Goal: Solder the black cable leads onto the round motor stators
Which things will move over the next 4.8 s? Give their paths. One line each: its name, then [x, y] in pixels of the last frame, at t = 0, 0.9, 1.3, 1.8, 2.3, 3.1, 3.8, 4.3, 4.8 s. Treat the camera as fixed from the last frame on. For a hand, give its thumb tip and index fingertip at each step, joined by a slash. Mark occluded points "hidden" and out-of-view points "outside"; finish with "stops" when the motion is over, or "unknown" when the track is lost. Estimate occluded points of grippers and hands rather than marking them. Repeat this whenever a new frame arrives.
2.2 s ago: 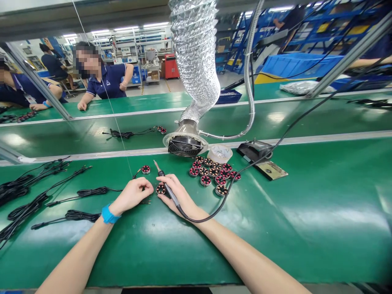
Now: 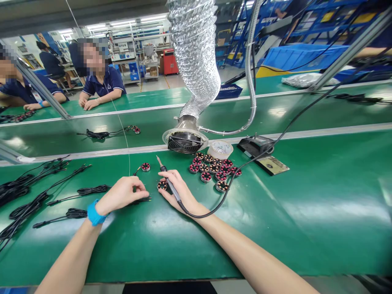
soldering iron: [171, 185] [172, 185] [174, 184] [175, 184] [175, 185] [171, 186] [172, 186] [176, 183] [188, 186]
bundled black cable: [78, 213] [91, 209] [91, 209] stops
left hand: [149, 193]/[145, 195] [156, 193]/[159, 191] [157, 193]/[159, 192] [159, 189]/[158, 192] [160, 188]/[159, 188] [162, 196]/[159, 199] [159, 187]/[156, 193] [156, 182]/[154, 185] [156, 181]/[155, 185]
right hand: [162, 190]/[159, 175] [164, 188]/[160, 177] [164, 187]/[162, 176] [163, 189]/[163, 175] [163, 189]/[162, 175] [162, 187]/[158, 177] [164, 187]/[159, 177] [168, 179]/[164, 173] [174, 180]/[170, 184]

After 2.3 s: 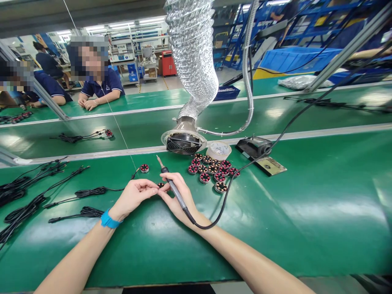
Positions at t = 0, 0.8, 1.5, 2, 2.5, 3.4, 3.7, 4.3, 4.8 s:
soldering iron: [173, 187] [170, 188] [171, 187] [174, 184] [186, 188] [186, 189] [186, 189] [184, 187] [169, 185]
left hand: [159, 190]/[158, 190] [161, 197]/[158, 201] [158, 189]/[154, 195] [155, 184]/[153, 187] stops
right hand: [161, 191]/[160, 177] [161, 189]/[156, 179] [162, 188]/[158, 179] [167, 181]/[162, 175] [173, 181]/[169, 185] [173, 183]/[168, 186] [173, 183]/[168, 186] [170, 181]/[165, 183] [163, 183]/[156, 174]

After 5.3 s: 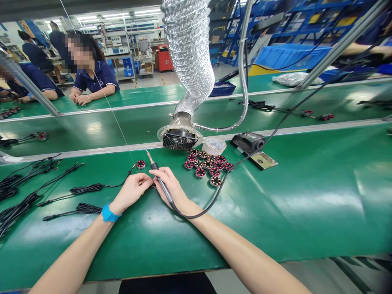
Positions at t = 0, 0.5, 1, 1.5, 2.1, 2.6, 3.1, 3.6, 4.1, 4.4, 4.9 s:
soldering iron: [162, 183] [161, 183] [161, 184] [184, 184] [180, 187] [180, 187] [182, 187] [182, 186] [173, 182] [164, 181] [164, 181]
right hand: [158, 181]/[149, 173] [157, 182]/[149, 173] [157, 182]/[149, 173] [170, 178]/[166, 181] [168, 182]/[164, 187] [167, 183]/[163, 187] [169, 182]/[165, 187] [170, 181]/[165, 186] [165, 177]/[159, 173] [160, 188]/[152, 170] [160, 189]/[153, 170]

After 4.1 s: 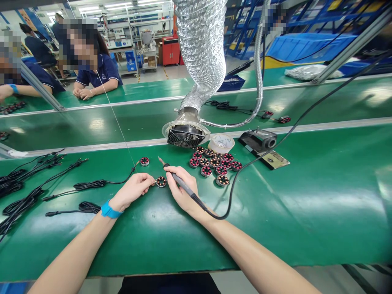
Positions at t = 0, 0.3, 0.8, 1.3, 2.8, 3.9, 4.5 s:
soldering iron: [179, 180] [168, 179] [169, 179] [169, 181] [164, 180] [163, 183] [166, 182]
right hand: [170, 174]/[164, 171] [165, 186]/[157, 167] [165, 186]/[157, 168] [165, 188]/[158, 169] [160, 181]/[152, 171] [161, 184]/[151, 173] [163, 181]/[153, 173]

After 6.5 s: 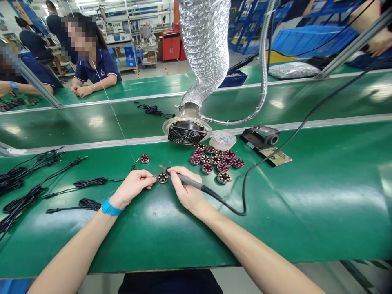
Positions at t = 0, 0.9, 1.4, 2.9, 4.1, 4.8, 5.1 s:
soldering iron: [186, 180] [171, 174] [170, 173] [172, 174] [169, 176] [180, 173] [190, 177]
left hand: [159, 179]/[155, 185] [160, 177]/[155, 179] [158, 174]/[155, 177] [160, 178]/[155, 179] [159, 173]/[156, 178] [153, 168]/[148, 172] [170, 182]/[163, 173]
right hand: [174, 173]/[168, 174] [166, 180]/[160, 164] [165, 181]/[159, 165] [166, 181]/[160, 165] [165, 181]/[158, 170] [178, 170]/[170, 164] [182, 168]/[179, 162]

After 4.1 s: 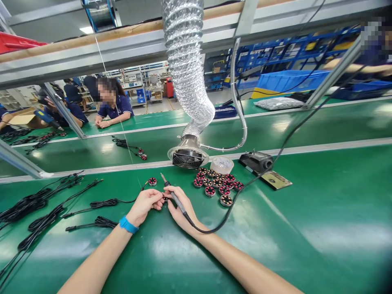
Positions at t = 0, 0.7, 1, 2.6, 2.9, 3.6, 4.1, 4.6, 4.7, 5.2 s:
soldering iron: [175, 197] [184, 194] [193, 197] [194, 184] [193, 189] [193, 194] [188, 201] [187, 196] [186, 196] [191, 197]
round motor stator: [165, 200] [167, 196] hidden [157, 144] [129, 155] stops
bundled black cable: [105, 222] [103, 226] [103, 226] [139, 171] [139, 173] [116, 164] [91, 155] stops
black cable with attached stator: [105, 203] [105, 203] [105, 203] [139, 168] [138, 170] [116, 160] [93, 150] stops
left hand: [166, 194]/[163, 199] [161, 189]/[157, 193] [176, 204]/[169, 195] [159, 149]/[155, 145] [142, 168]/[132, 170] [146, 154]/[144, 148] [169, 184]/[169, 173] [92, 204]/[90, 193] [68, 211]/[66, 203] [69, 223]/[72, 216]
right hand: [172, 201]/[165, 191] [182, 191]/[175, 185] [186, 189]/[182, 183] [188, 191]/[186, 188] [188, 194]/[184, 188] [191, 195]/[184, 187] [181, 196]/[178, 191] stops

